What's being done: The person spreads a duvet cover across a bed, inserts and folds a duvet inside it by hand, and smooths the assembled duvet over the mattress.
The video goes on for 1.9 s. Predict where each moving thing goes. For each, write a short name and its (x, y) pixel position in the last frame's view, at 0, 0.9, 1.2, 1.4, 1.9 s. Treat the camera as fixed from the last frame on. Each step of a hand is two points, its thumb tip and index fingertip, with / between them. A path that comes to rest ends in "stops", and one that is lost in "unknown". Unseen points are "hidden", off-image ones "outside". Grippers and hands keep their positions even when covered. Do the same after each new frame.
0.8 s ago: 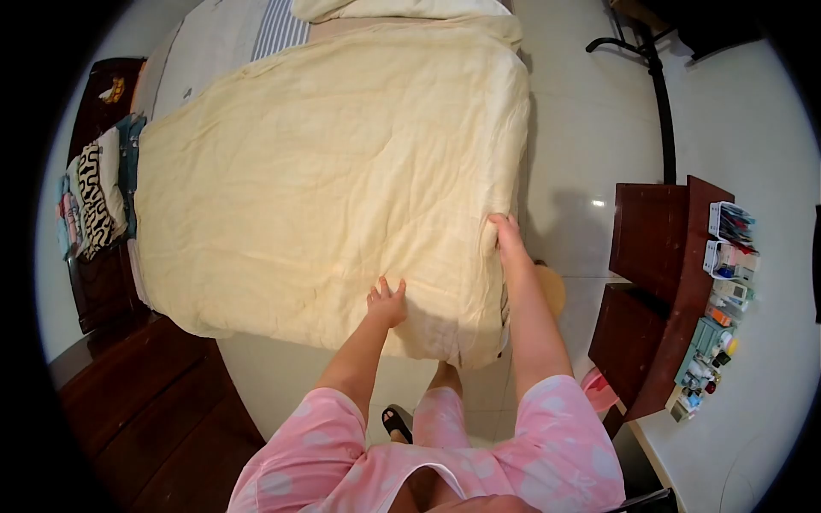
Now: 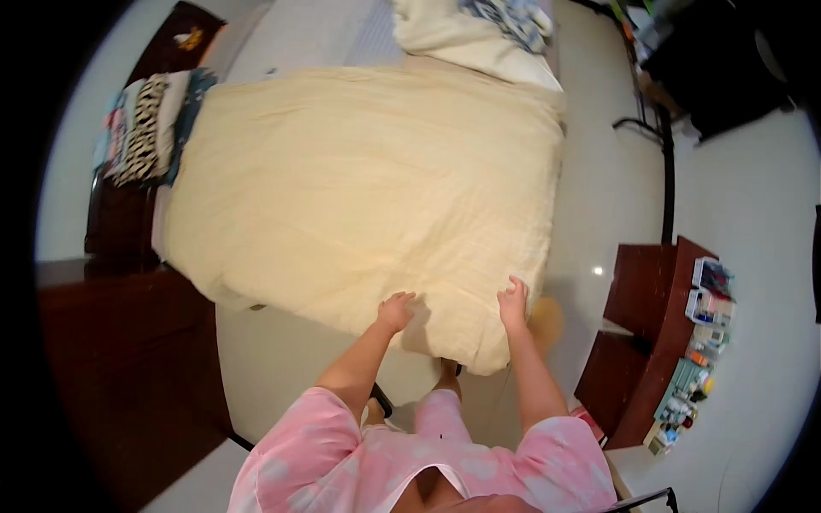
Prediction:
left hand: (410, 315)/(412, 295) (200, 401)/(190, 389) (195, 400)/(187, 390) (183, 376)/(176, 368) (164, 328)/(164, 323)
right hand: (499, 293)/(511, 277) (215, 332)/(213, 319) (197, 316)/(196, 308) (186, 296)/(187, 290) (161, 255)/(164, 249)

